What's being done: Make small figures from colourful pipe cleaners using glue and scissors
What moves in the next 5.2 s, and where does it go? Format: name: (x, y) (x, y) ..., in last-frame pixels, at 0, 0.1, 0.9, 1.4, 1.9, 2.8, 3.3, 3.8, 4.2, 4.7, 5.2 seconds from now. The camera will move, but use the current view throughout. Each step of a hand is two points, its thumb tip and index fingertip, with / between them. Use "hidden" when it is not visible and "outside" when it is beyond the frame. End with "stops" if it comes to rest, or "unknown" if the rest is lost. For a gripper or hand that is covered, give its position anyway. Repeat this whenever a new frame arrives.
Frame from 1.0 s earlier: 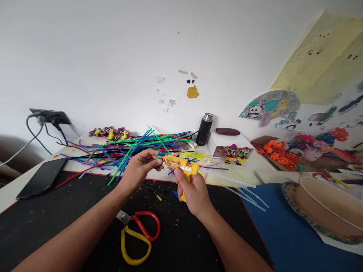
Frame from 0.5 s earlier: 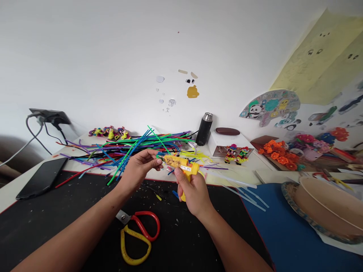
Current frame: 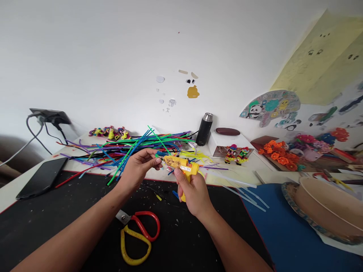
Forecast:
yellow hot glue gun: (181, 165) (181, 166) (183, 165) (183, 164) (184, 164) (183, 165) (181, 166) (167, 179) (155, 191) (147, 206) (147, 206)
green and blue pipe cleaner figure: (158, 156) (158, 156) (156, 154) (154, 154) (153, 153) (152, 153) (151, 152) (141, 144) (145, 146) (147, 148) (149, 149)
left hand: (164, 159)/(158, 155) (163, 158)/(157, 154) (161, 157)/(154, 153) (159, 155)/(153, 152) (157, 154)/(152, 151) (156, 154)/(150, 150) (155, 153)/(149, 149) (146, 147)/(141, 145) (149, 149)/(145, 148) (152, 150)/(147, 149) (153, 151)/(148, 150)
right hand: (175, 167)/(179, 189) (175, 167)/(179, 190) (176, 166)/(181, 194) (176, 166)/(182, 193) (176, 166)/(183, 192) (176, 166)/(183, 193) (174, 168)/(178, 188) (160, 186)/(165, 180) (151, 199)/(158, 189) (158, 197)/(161, 189) (177, 188)/(178, 190)

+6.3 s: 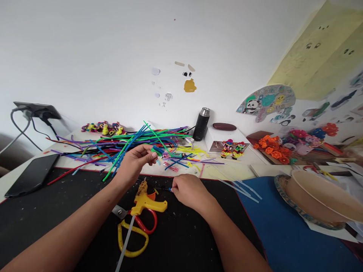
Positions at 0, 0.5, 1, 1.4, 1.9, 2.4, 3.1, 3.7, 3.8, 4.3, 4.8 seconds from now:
green and blue pipe cleaner figure: (154, 151) (155, 152) (156, 152) (160, 156) (167, 163) (167, 164) (167, 164) (167, 161) stops
small blue pipe cleaner piece: (171, 189) (170, 190) (168, 186) (170, 164) stops
left hand: (159, 154)/(153, 152) (160, 154)/(154, 153) (160, 154)/(155, 155) (165, 160)/(159, 157) (172, 168)/(167, 164) (172, 169)/(167, 164) (172, 171)/(166, 168) (169, 164)/(164, 161) (169, 165)/(164, 161) (171, 169)/(170, 162) (170, 160)/(168, 159)
right hand: (174, 188)/(174, 191) (175, 189)/(174, 193) (173, 187)/(171, 188) (172, 168)/(173, 170) (172, 167)/(173, 168) (172, 168)/(171, 169) (172, 167)/(171, 170) (176, 160)/(175, 160) (175, 160)/(173, 159) (172, 164)/(173, 163) (173, 161)/(172, 161)

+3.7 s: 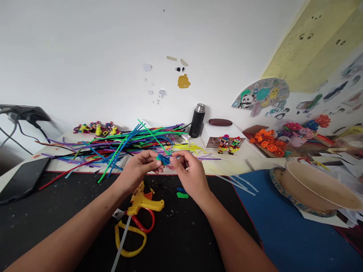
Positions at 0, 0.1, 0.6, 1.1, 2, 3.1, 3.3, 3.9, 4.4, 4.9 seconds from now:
right hand: (171, 158)/(171, 158) (170, 158)/(169, 157) (168, 162)/(169, 161) (168, 159)/(168, 159) (168, 161)/(165, 160) (168, 158)/(165, 160) (166, 160)/(165, 163) (167, 159)/(165, 163) (168, 157)/(166, 165) (167, 158)/(164, 162)

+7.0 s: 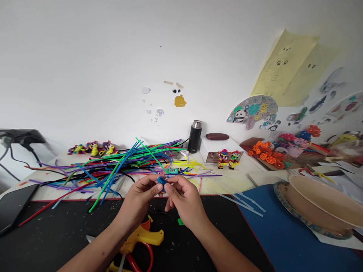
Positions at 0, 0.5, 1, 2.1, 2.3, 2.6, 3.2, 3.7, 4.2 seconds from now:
green and blue pipe cleaner figure: (162, 181) (161, 181) (162, 183) (163, 181) (160, 180) (162, 181) (164, 181) (164, 181) (153, 175)
left hand: (164, 184)/(163, 180) (162, 184)/(162, 181) (161, 181)/(163, 182) (164, 183)/(164, 182) (159, 180)/(160, 179) (163, 183)/(161, 180) (165, 185)/(162, 181) (167, 189)/(164, 183) (156, 175)/(153, 174)
right hand: (165, 183)/(165, 185) (165, 184)/(164, 185) (163, 185)/(165, 188) (166, 183)/(167, 183) (176, 172)/(174, 177) (174, 174)/(173, 178) (172, 177)/(172, 179) (166, 183)/(167, 183) (158, 193)/(160, 194)

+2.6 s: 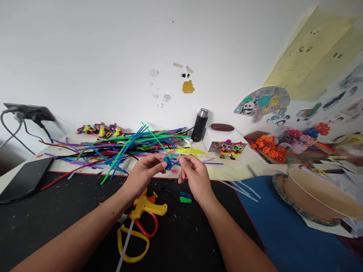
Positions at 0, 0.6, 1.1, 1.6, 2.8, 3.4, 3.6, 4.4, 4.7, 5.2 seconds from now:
yellow hot glue gun: (143, 205) (143, 205) (143, 205) (143, 205) (168, 162) (180, 153) (182, 154) (199, 149) (206, 147) (209, 144)
green and blue pipe cleaner figure: (167, 162) (169, 163) (170, 163) (159, 157) (133, 138) (145, 146) (147, 147) (179, 179) (163, 163) (150, 156)
left hand: (169, 164)/(167, 162) (170, 166)/(167, 163) (172, 169)/(169, 164) (163, 156)/(159, 156) (136, 140)/(133, 141) (146, 146)/(143, 147) (148, 147)/(146, 149) (180, 183)/(179, 181) (166, 165)/(164, 163) (153, 158)/(150, 156)
right hand: (180, 157)/(177, 161) (178, 159)/(176, 162) (171, 165)/(172, 165) (164, 172)/(165, 173) (171, 166)/(171, 166) (187, 155)/(184, 165) (188, 153)/(183, 162) (205, 145)/(195, 159) (208, 146)/(200, 156) (211, 144)/(204, 156)

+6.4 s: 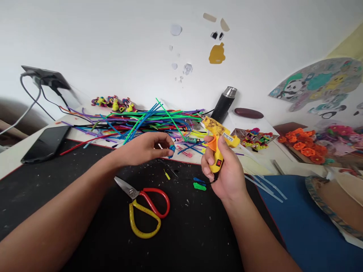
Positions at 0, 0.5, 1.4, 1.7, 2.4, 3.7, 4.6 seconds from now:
yellow hot glue gun: (218, 136) (213, 136) (208, 139) (208, 138) (214, 137) (204, 143) (200, 144)
green and blue pipe cleaner figure: (172, 149) (161, 185) (161, 188) (157, 182) (162, 182) (156, 183) (144, 175)
short yellow pipe cleaner piece: (167, 175) (166, 177) (165, 181) hidden hidden hidden (140, 187)
left hand: (175, 156)/(172, 150) (163, 190)/(167, 182) (160, 191)/(167, 182) (155, 185)/(161, 179) (162, 186)/(170, 179) (157, 187)/(162, 179) (145, 179)/(146, 175)
right hand: (222, 134)/(207, 140) (215, 134)/(202, 141) (211, 136)/(198, 143) (211, 136)/(197, 144) (219, 133)/(200, 142) (212, 140)/(192, 149) (200, 143)/(186, 153)

